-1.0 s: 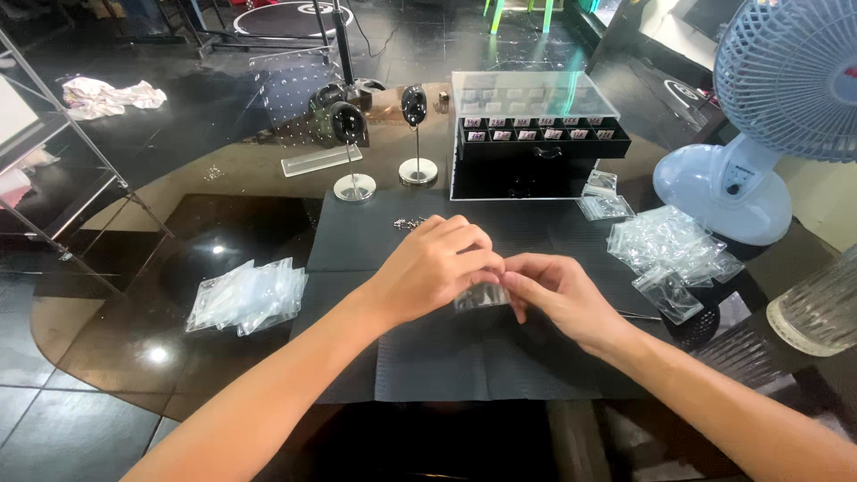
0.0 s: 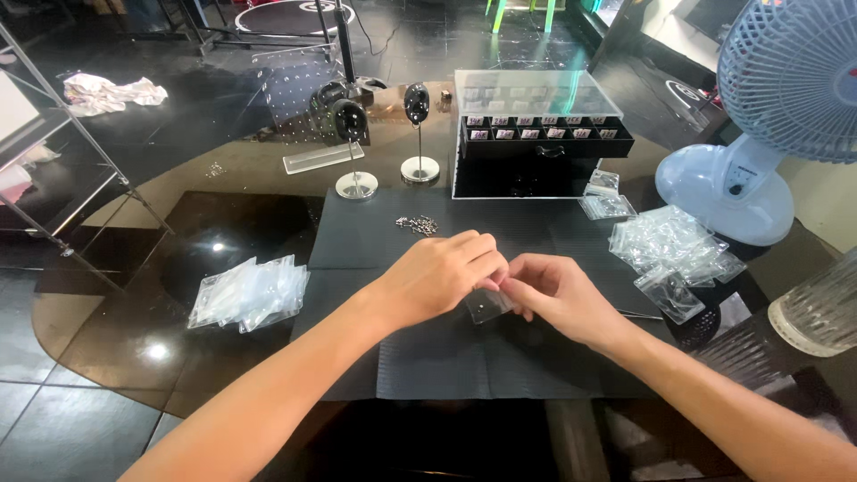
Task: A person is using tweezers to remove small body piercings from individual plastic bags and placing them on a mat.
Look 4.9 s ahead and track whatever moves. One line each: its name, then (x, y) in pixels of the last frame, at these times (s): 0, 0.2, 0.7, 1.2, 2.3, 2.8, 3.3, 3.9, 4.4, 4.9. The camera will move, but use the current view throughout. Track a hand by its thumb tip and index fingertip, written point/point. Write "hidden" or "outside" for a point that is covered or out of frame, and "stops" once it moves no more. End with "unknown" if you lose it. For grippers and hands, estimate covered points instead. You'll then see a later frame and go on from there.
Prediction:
small clear zip bag: (486, 301) (490, 304) (489, 305) (488, 285) (493, 267) (497, 265) (494, 259) (484, 249) (486, 252) (498, 262)
metal tweezers: (636, 316) (636, 316) (636, 316) (636, 316) (636, 316) (636, 316) (614, 309) (571, 250) (539, 247) (542, 254)
left hand: (503, 286)/(486, 275) (504, 290)/(488, 279) (505, 293)/(491, 279) (500, 305)/(500, 272) (502, 280)/(508, 245) (494, 272)/(509, 248) (492, 270)/(506, 239) (484, 261)/(496, 227) (487, 263)/(498, 229) (495, 272)/(509, 237)
right hand: (500, 287)/(497, 294) (505, 291)/(502, 295) (506, 285)/(499, 286) (503, 290)/(495, 278) (517, 269)/(516, 266) (535, 260)/(530, 244) (629, 321)/(622, 308) (600, 259)/(597, 254) (553, 249)/(543, 239) (543, 257)/(536, 249)

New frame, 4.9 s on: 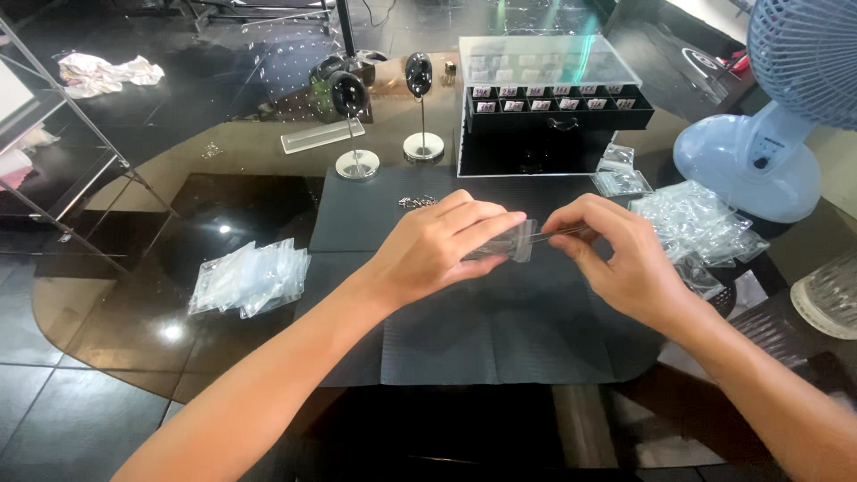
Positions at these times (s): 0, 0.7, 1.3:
small clear zip bag: (506, 242) (511, 245) (444, 211)
metal tweezers: (554, 234) (552, 236) (543, 199)
left hand: (503, 253)/(519, 216) (508, 257)/(523, 219) (449, 231)/(456, 187)
right hand: (555, 237)/(547, 228) (554, 236)/(547, 230) (576, 194)/(570, 193)

